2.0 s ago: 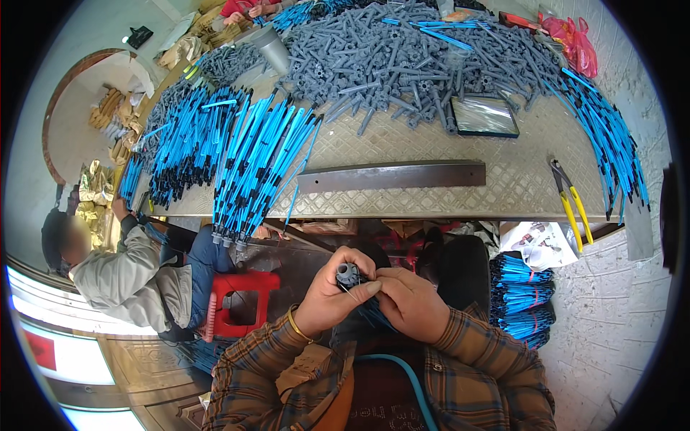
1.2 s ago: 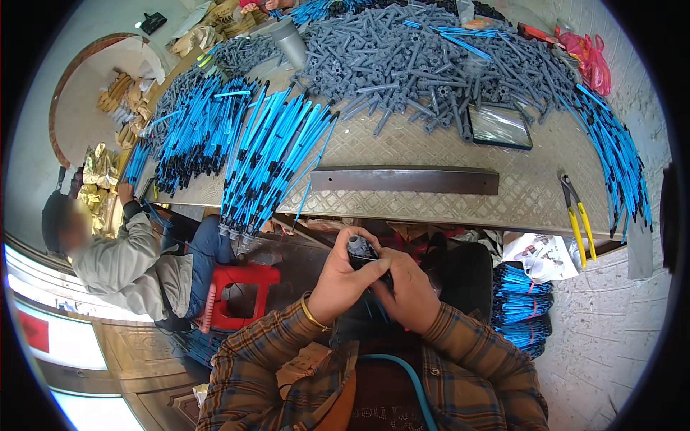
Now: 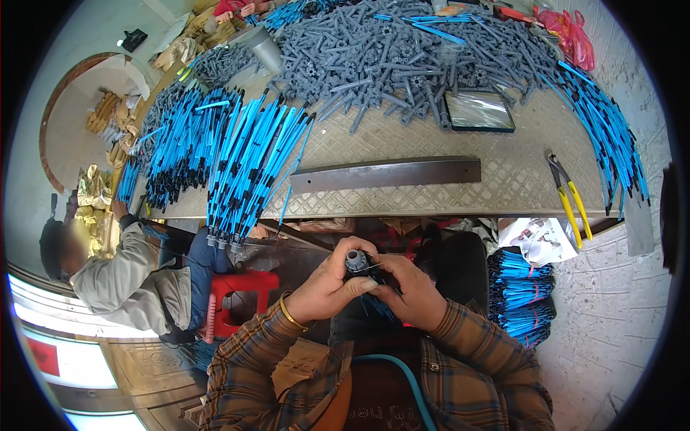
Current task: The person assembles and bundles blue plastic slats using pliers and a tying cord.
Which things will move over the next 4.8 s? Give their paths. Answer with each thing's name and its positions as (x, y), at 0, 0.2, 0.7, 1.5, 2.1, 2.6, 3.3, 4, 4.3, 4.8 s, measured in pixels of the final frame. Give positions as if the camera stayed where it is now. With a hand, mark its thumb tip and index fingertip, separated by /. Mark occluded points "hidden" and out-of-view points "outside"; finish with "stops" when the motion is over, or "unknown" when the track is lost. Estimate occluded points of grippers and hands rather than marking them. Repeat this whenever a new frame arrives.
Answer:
bundle of blue ribs with gray hub: (365, 278) (366, 279) (366, 282) (363, 294) (340, 321) (325, 326) (339, 329) (339, 323) (340, 324) (338, 315)
left hand: (376, 286)/(371, 253) (377, 289)/(373, 254) (376, 303)/(379, 267) (373, 296)/(375, 281) (358, 329)/(358, 314) (346, 334)/(335, 319) (353, 343)/(352, 320) (358, 333)/(345, 311) (360, 332)/(351, 315) (356, 325)/(349, 307)
right hand: (374, 292)/(375, 261) (374, 295)/(377, 262) (378, 299)/(379, 266) (374, 309)/(375, 282) (370, 319)/(364, 301) (362, 323)/(352, 306) (361, 328)/(350, 312) (365, 321)/(355, 310) (367, 320)/(358, 311) (364, 318)/(360, 305)

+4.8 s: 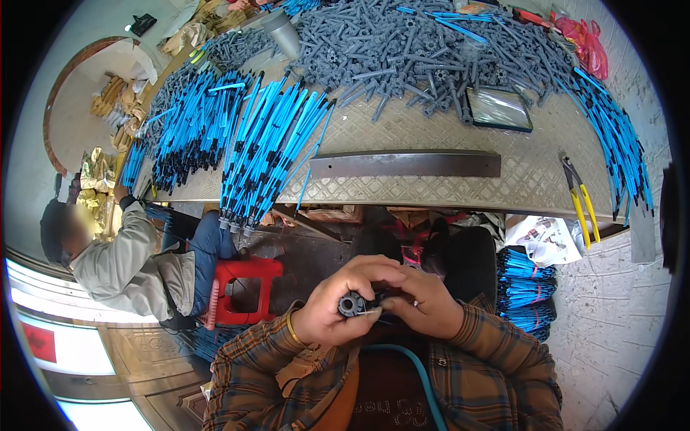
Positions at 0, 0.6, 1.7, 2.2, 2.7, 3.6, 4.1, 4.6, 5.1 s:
bundle of blue ribs with gray hub: (358, 304) (365, 280) (378, 245) (366, 251) (364, 249) (379, 254) (368, 257) (363, 281) (358, 294)
yellow-handled pliers: (579, 197) (579, 197) (577, 186) (438, 248) (406, 245) (440, 256) (425, 266) (413, 287) (414, 297)
left hand: (377, 314)/(373, 295) (387, 282)/(380, 267) (393, 233)/(383, 221) (386, 246)/(373, 228) (381, 248)/(366, 226) (398, 254)/(385, 236) (393, 268)/(378, 247) (384, 308)/(376, 274) (386, 319)/(360, 281)
right hand: (383, 308)/(379, 294) (385, 287)/(393, 277) (568, 203)/(577, 191) (471, 272)/(457, 250) (451, 265)/(433, 244) (461, 278)/(449, 263) (451, 291)/(446, 279) (427, 307)/(433, 301) (428, 317)/(429, 307)

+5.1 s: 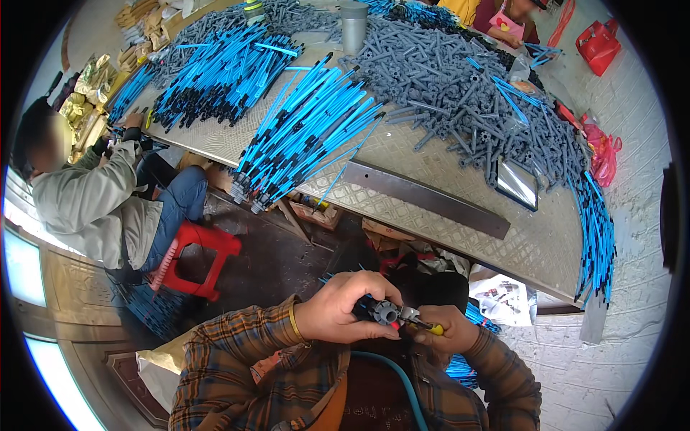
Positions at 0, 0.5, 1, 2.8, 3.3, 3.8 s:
bundle of blue ribs with gray hub: (373, 309) (373, 301) (360, 296) (395, 278) (387, 273) (375, 271)
yellow-handled pliers: (419, 322) (420, 317) (403, 307) (450, 306) (456, 308) (481, 330)
left hand: (390, 337)/(385, 298) (387, 332)/(377, 293) (382, 319)/(381, 289) (398, 316)/(414, 283) (396, 315)/(413, 282) (377, 305)/(401, 274)
right hand: (414, 342)/(414, 333) (412, 341)/(415, 333) (383, 323)/(388, 316) (447, 331)/(445, 298) (429, 348)/(423, 306) (432, 349)/(411, 310)

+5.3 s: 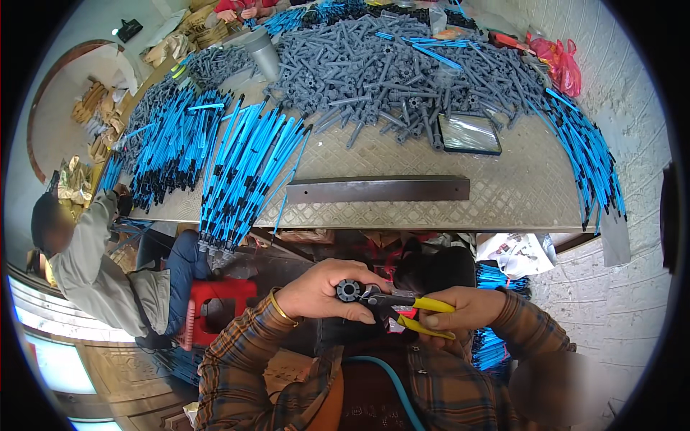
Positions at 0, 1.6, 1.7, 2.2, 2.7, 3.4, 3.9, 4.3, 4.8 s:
bundle of blue ribs with gray hub: (349, 292) (325, 272) (323, 271) (402, 295) (386, 333) (363, 355) (366, 352) (375, 342) (386, 336)
yellow-handled pliers: (410, 310) (535, 216) (557, 208) (557, 201) stops
left hand: (371, 326)/(386, 291) (330, 265)/(331, 223) (313, 248)/(311, 203) (304, 232)/(320, 218) (326, 272)/(336, 267) (357, 353)/(365, 339) (354, 343)/(365, 332) (360, 334)/(364, 311) (371, 334)/(377, 317)
right hand: (425, 324)/(415, 328) (536, 239)/(543, 223) (556, 229)/(562, 213) (406, 302)/(387, 251) (395, 340)/(379, 305) (386, 363)/(370, 332) (379, 363)/(377, 347) (388, 351)/(384, 336) (402, 336)/(392, 326)

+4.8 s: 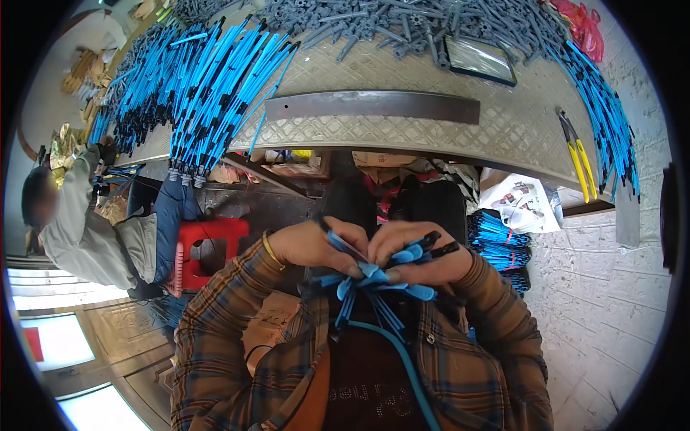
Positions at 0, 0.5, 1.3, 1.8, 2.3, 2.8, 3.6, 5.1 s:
bundle of blue ribs with gray hub: (372, 280) (408, 292) (335, 286) (329, 282) (331, 275) (343, 283) (336, 293) (320, 278)
left hand: (355, 276)/(364, 256) (384, 285)/(383, 279) (325, 285)/(335, 278) (312, 287)/(324, 280) (323, 287)/(331, 279) (321, 296)/(329, 288) (337, 281)/(338, 270) (310, 244)/(311, 246)
right hand: (390, 281)/(379, 267) (424, 295)/(412, 281) (346, 287)/(339, 273) (348, 288)/(344, 264) (343, 288)/(328, 215) (361, 294)/(350, 255) (347, 297)/(348, 267) (321, 280)/(338, 260)

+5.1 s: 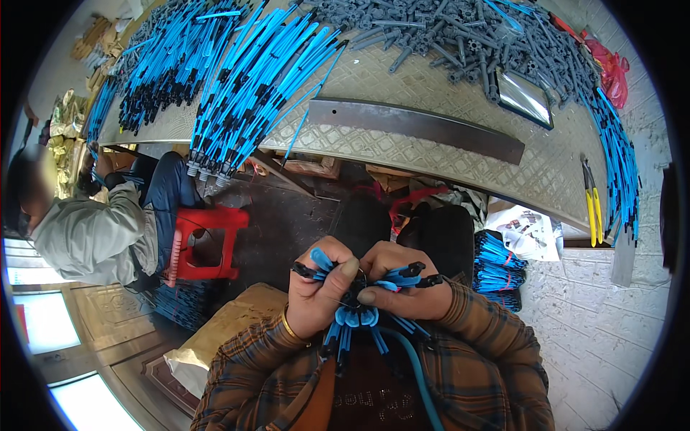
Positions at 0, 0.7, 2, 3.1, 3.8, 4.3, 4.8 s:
bundle of blue ribs with gray hub: (361, 302) (362, 304) (373, 315) (369, 333) (373, 324) (369, 312) (359, 304)
left hand: (354, 266)/(353, 268) (352, 277)/(349, 271) (357, 309)/(363, 296) (355, 326)/(361, 303) (368, 315)/(372, 301) (361, 287)/(358, 283) (346, 297)/(345, 276)
right hand: (364, 304)/(378, 283) (367, 292)/(364, 285) (378, 309)/(377, 295) (377, 339)/(370, 315) (375, 334)/(381, 305) (369, 311)/(374, 291) (372, 304)/(368, 291)

